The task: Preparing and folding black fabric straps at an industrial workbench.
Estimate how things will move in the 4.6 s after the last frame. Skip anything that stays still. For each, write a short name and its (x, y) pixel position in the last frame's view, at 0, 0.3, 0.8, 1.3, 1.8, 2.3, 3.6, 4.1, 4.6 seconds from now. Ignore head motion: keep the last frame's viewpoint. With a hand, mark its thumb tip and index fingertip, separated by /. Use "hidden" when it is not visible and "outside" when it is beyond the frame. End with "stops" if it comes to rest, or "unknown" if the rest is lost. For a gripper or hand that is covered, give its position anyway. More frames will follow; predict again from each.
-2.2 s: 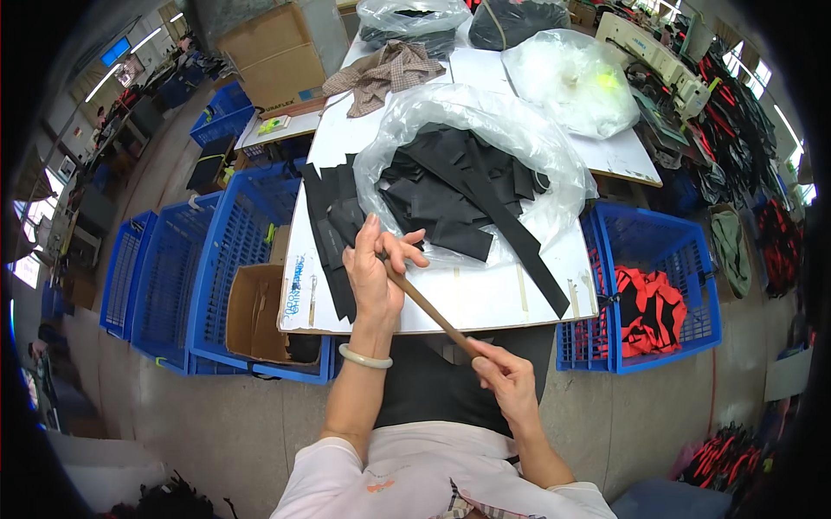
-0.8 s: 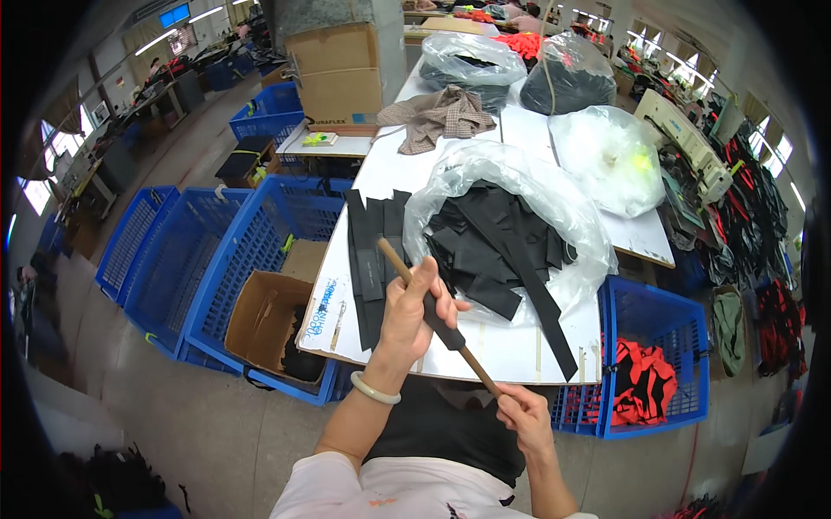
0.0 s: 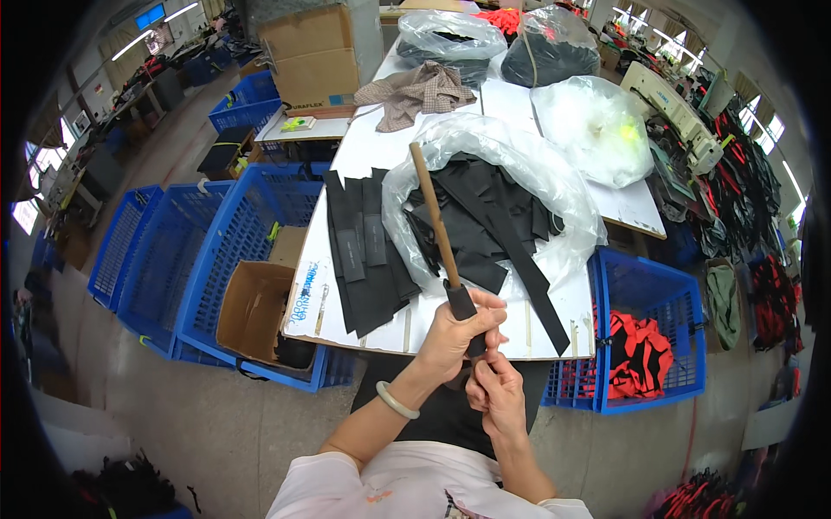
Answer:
wooden stick: (448, 259) (448, 327) (442, 320) (449, 303) (540, 252) stops
short black fabric sleeve: (466, 318) (413, 266) (397, 257) (420, 258) (421, 247) (474, 277) (448, 306) (455, 295) (463, 311)
long black fabric strap: (517, 254) (517, 254) (517, 254) (517, 254) (517, 254) (517, 254) (527, 271) (525, 271) (498, 322)
left hand: (494, 306)/(492, 298) (426, 241)/(447, 266) (397, 240)/(431, 266) (401, 237)/(427, 229) (401, 222)/(423, 221) (455, 255)/(482, 245) (461, 292)/(481, 297) (470, 282)/(487, 282) (484, 308)/(490, 300)
right hand: (482, 367)/(475, 359) (491, 406)/(486, 396) (495, 394)/(493, 392) (503, 381)/(500, 375) (573, 313)/(576, 310) (482, 308)/(487, 293) (520, 281)/(527, 273) (524, 275)/(529, 268) (487, 325)/(502, 314)

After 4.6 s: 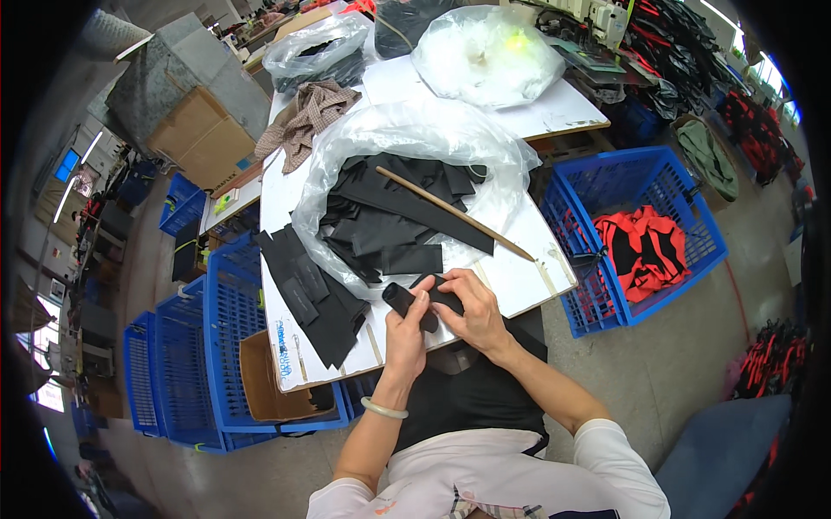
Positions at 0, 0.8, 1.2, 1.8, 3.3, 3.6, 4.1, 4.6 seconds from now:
short black fabric sleeve: (409, 306) (385, 319) (391, 318) (385, 316) (386, 349) (401, 355) (406, 339) (418, 346)
long black fabric strap: (448, 301) (462, 320) (450, 335) (422, 338) hidden hidden (388, 340) (403, 329)
left hand: (425, 295)/(432, 282) (381, 295)/(395, 297) (381, 294)/(387, 300) (388, 296)/(388, 279) (418, 339)/(434, 337) (433, 339)/(451, 354) (443, 338)/(443, 359) (452, 347)/(448, 364)
right hand: (441, 308)/(448, 291) (443, 312)/(450, 310) (431, 322)/(436, 321) (418, 358)/(416, 339) (421, 368)/(424, 357) (418, 377)/(410, 340) (443, 329)/(435, 307) (416, 288)/(419, 295)

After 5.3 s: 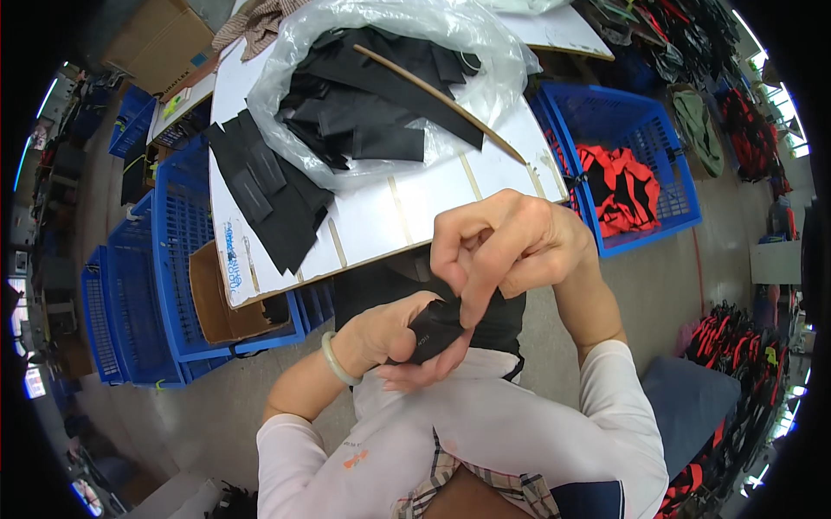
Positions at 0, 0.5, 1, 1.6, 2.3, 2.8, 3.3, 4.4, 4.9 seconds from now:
short black fabric sleeve: (432, 333) (425, 376) (426, 287) (441, 306) (436, 306) (428, 298) (441, 308) (439, 247) (438, 234)
long black fabric strap: (445, 320) (460, 358) (428, 283) (460, 309) (459, 314) (457, 309) (457, 314) (447, 213) (441, 221)
left hand: (409, 346)/(433, 369) (444, 319)/(442, 426) (449, 285)/(434, 273) (435, 275)/(427, 261) (444, 280)/(429, 275) (453, 283)/(427, 275) (453, 284)/(430, 277) (451, 260)/(467, 272) (449, 266)/(461, 283)
right hand: (498, 291)/(475, 316) (492, 339)/(487, 353) (431, 255)/(447, 253) (466, 309)/(457, 289) (451, 330)/(463, 283) (451, 311)/(455, 289) (429, 331)/(446, 296) (441, 212)/(437, 203) (437, 173)/(432, 177)

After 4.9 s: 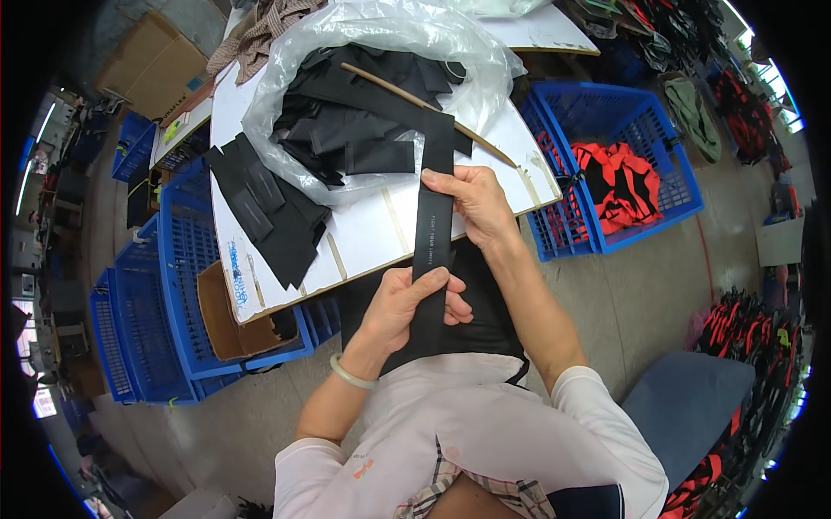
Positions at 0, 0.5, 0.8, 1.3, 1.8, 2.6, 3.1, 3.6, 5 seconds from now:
short black fabric sleeve: (432, 240) (418, 242) (264, 203) (250, 212) stops
long black fabric strap: (434, 227) (417, 216) (264, 207) (251, 216) stops
short black fabric sleeve: (380, 156) (380, 156) (380, 156) (380, 156) (382, 213) (393, 229) (446, 185) (398, 199) (432, 154)
left hand: (444, 270)/(458, 287) (433, 263)/(447, 272) (283, 204)/(276, 200) (263, 220)/(247, 214) (375, 201)/(384, 198) (390, 226)/(400, 221) (434, 228)/(398, 200) (410, 228)/(403, 215) (408, 167)/(425, 167)
right hand: (427, 181)/(423, 185) (403, 198)/(404, 190) (410, 163)/(408, 167) (404, 146)/(408, 134) (399, 196)/(397, 203) (441, 219)/(435, 199) (480, 194)/(472, 183) (428, 208)/(427, 203) (444, 179)/(446, 165)

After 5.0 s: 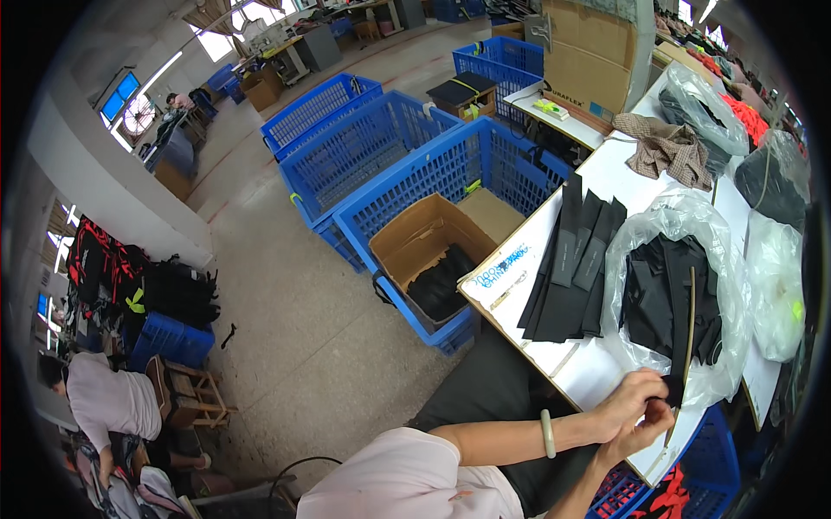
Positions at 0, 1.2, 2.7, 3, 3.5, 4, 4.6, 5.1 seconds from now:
short black fabric sleeve: (669, 391) (667, 359) (646, 373) (648, 375) (637, 375) (614, 354) (625, 361) (621, 352)
left hand: (660, 384)/(661, 394) (649, 372)/(646, 377) (646, 387)/(641, 397) (640, 374)/(631, 389) (637, 373)/(622, 383) (610, 360)/(614, 347) (612, 367)/(609, 369) (606, 358)/(612, 352)
right hand: (648, 404)/(659, 400) (661, 386)/(675, 384) (654, 399)/(671, 383) (652, 403)/(665, 372) (647, 380)/(651, 359) (621, 374)/(633, 353) (619, 378)/(637, 367) (626, 367)/(632, 369)

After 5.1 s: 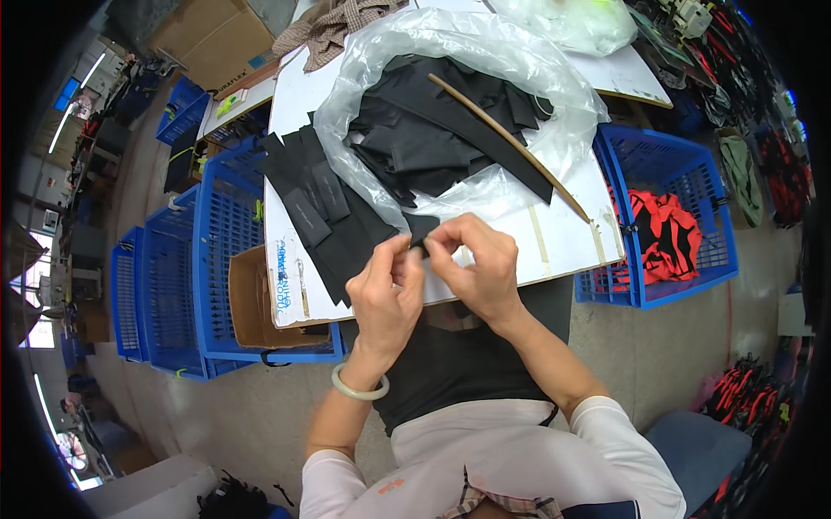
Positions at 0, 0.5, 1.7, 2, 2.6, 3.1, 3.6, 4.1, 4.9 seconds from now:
short black fabric sleeve: (421, 234) (424, 237) (423, 274) (396, 271) (400, 263) (393, 265) (386, 269) (387, 273) (361, 253)
left hand: (412, 255)/(410, 245) (405, 259)/(411, 231) (391, 232)/(411, 207) (421, 295)/(445, 277) (351, 212)/(391, 235) (377, 231)/(398, 230) (382, 240)/(410, 269) (351, 236)/(384, 256) (346, 212)/(355, 240)
right hand: (437, 242)/(443, 239) (461, 235)/(462, 213) (426, 284)/(428, 292) (440, 268)/(450, 340) (405, 276)/(418, 294) (423, 259)/(424, 296) (396, 284)/(387, 288) (411, 273)/(411, 290) (403, 283)/(378, 265)

